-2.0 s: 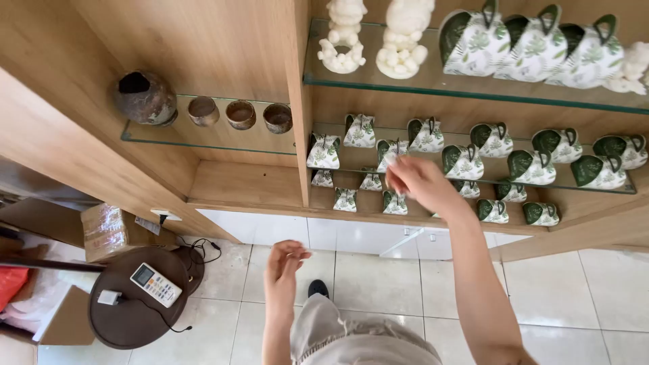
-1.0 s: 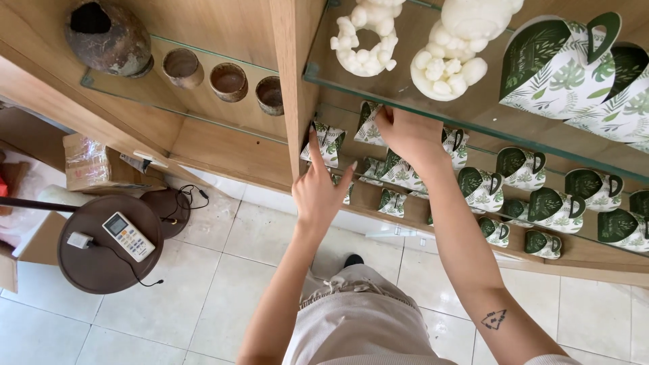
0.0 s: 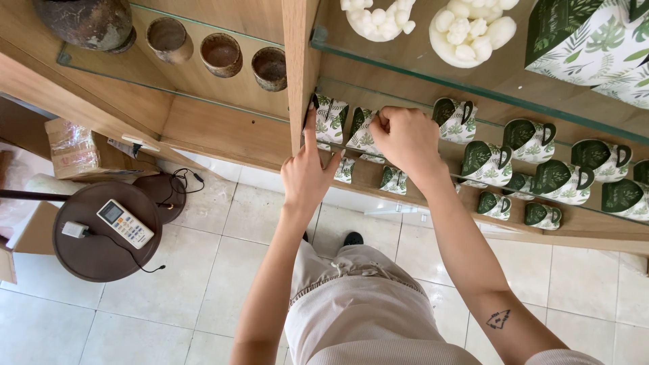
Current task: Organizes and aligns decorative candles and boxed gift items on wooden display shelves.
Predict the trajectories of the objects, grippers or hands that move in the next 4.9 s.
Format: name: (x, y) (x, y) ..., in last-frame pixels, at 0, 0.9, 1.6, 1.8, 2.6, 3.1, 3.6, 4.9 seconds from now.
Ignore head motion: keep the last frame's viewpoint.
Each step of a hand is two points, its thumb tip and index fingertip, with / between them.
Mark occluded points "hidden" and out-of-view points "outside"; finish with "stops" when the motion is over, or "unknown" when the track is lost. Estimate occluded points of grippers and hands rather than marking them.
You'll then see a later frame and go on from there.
medium leaf-print gift box: (454, 120) (454, 120) (464, 125) (473, 122) (465, 152) (454, 154) (450, 155) (466, 144)
medium leaf-print gift box: (529, 140) (529, 140) (529, 140) (529, 140) (529, 140) (529, 140) (529, 140) (543, 134)
left hand: (341, 153)/(307, 111) (343, 160)/(313, 117) (384, 215)/(366, 177) (386, 215)/(372, 181) (396, 223)/(387, 190) (395, 225)/(387, 193) (395, 225)/(387, 195) (481, 248)/(468, 221)
right hand: (376, 120)/(384, 133) (374, 125)/(380, 138) (459, 114)/(468, 120) (467, 110)/(477, 112) (456, 140)/(458, 153) (453, 142)/(454, 154) (454, 144)/(456, 156) (540, 127)/(544, 137)

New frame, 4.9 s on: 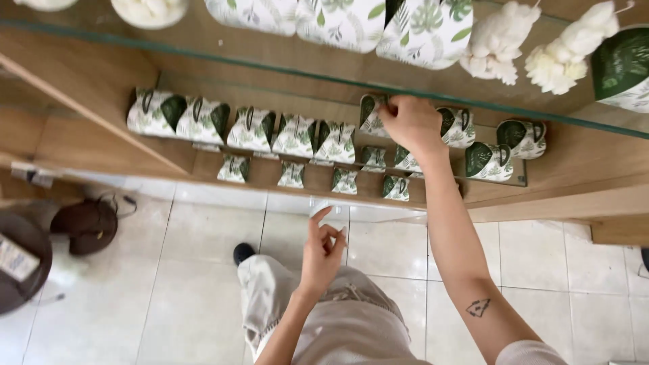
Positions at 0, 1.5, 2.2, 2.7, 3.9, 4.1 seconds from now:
medium leaf-print gift box: (375, 116) (375, 146) (376, 146) (375, 144) (388, 142) (388, 142)
left hand: (341, 233)/(327, 209) (354, 224)/(348, 199) (349, 226)/(343, 202) (344, 227)/(339, 205) (419, 239)/(418, 227) (431, 240)/(429, 228)
right hand: (377, 109)/(388, 119) (380, 134)/(390, 149) (385, 132)/(391, 147) (384, 131)/(389, 145) (452, 109)/(469, 122) (451, 111)/(457, 120)

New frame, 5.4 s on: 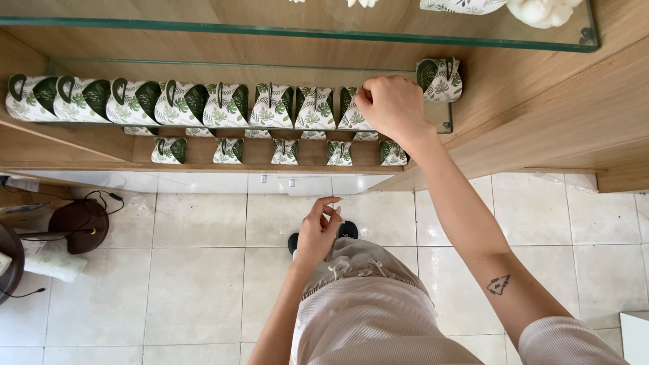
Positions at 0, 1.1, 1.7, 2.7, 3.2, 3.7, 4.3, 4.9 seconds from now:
medium leaf-print gift box: (355, 108) (366, 108) (366, 108) (366, 108) (366, 108) (366, 108) (366, 108) (375, 113)
medium leaf-print gift box: (439, 80) (439, 80) (439, 80) (436, 105) stops
left hand: (339, 213)/(339, 201) (336, 215)/(336, 203) (338, 215)/(338, 203) (336, 218)/(337, 207) (345, 216)/(345, 206) (408, 138)/(424, 67) (396, 133)/(409, 83) (368, 144)/(393, 61)
right hand: (360, 93)/(370, 104) (403, 74)/(433, 91) (409, 94)/(417, 106) (449, 87)/(458, 91) (448, 95)/(460, 101) (444, 99)/(459, 101) (450, 101)/(461, 103) (443, 96)/(462, 92)

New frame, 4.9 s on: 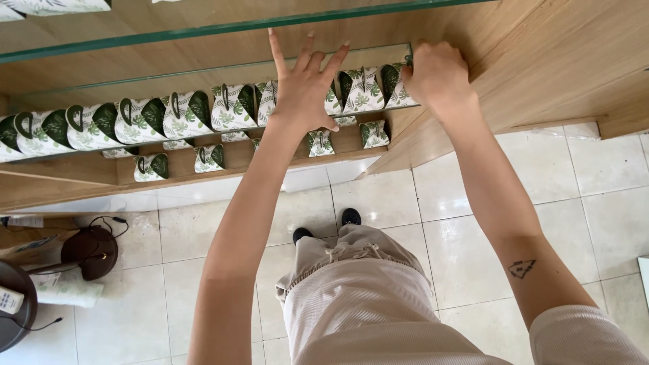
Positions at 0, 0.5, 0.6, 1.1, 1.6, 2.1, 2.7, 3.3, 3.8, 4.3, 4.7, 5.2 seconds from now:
medium leaf-print gift box: (327, 98) (324, 97) (324, 97) (314, 100) (305, 103) stops
small leaf-print gift box: (120, 152) (120, 152) (120, 152) (120, 152) (120, 152) (120, 152) (120, 152) (169, 144) (116, 170) (101, 179) (87, 184) (58, 185)
left hand: (335, 131)/(343, 43) (323, 122)/(337, 47) (324, 120)/(337, 46) (348, 131)/(332, 47) (282, 231)/(253, 204) (197, 243)/(179, 224) (101, 270)/(93, 256) (95, 277)/(88, 264) (89, 275)/(85, 261) (91, 274)/(90, 260) stops
right hand: (403, 70)/(421, 63) (405, 66)/(419, 62) (404, 66)/(420, 66) (396, 83)/(417, 84) (338, 208)/(348, 203) (238, 223)/(251, 220) (129, 184)/(148, 182) (191, 131)/(188, 118) (147, 150)/(166, 144) (148, 155)/(165, 153) (146, 158)/(168, 156) (186, 136)/(202, 148)

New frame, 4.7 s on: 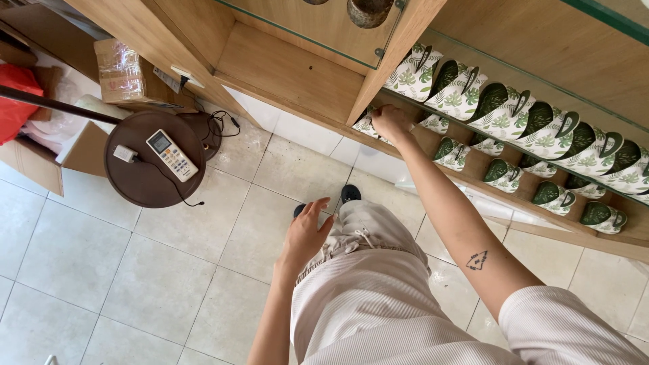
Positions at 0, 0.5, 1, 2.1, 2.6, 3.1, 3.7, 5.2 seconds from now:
small leaf-print gift box: (365, 124) (369, 110) stops
small leaf-print gift box: (434, 123) (429, 126) (424, 129) (414, 138) (414, 140) (411, 141) (410, 148) (426, 126)
left hand: (334, 216)/(327, 198) (333, 216)/(327, 199) (339, 219)/(333, 201) (342, 222)/(338, 202) (341, 223)/(337, 204) (343, 222)/(339, 203) (341, 223)/(338, 204) (400, 220)/(399, 198)
right hand: (372, 111)/(383, 118) (403, 107)/(405, 125) (415, 111)/(423, 115) (418, 133)/(421, 149) (418, 135)/(423, 144) (416, 138)/(422, 152) (412, 144)/(419, 155) (494, 156)/(498, 159)

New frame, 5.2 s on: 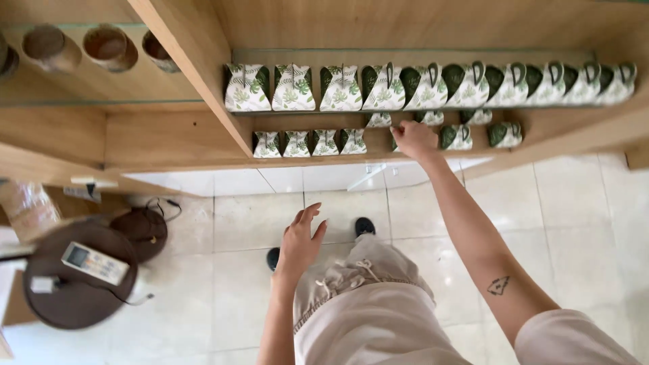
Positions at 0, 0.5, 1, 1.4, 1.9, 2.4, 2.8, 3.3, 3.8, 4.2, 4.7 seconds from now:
small leaf-print gift box: (378, 120) (366, 112) (383, 118) (382, 127) stops
left hand: (324, 223)/(317, 204) (383, 207)/(370, 194) (377, 203)/(365, 190) (372, 206)/(360, 193) (370, 207)/(359, 194) (369, 209)/(357, 196) (367, 212)/(356, 199) (360, 218)/(350, 204) (349, 225)/(339, 212) stops
right hand: (392, 130)/(399, 131) (366, 103)/(366, 92) (383, 108)/(386, 106) (379, 119)/(387, 126) stops

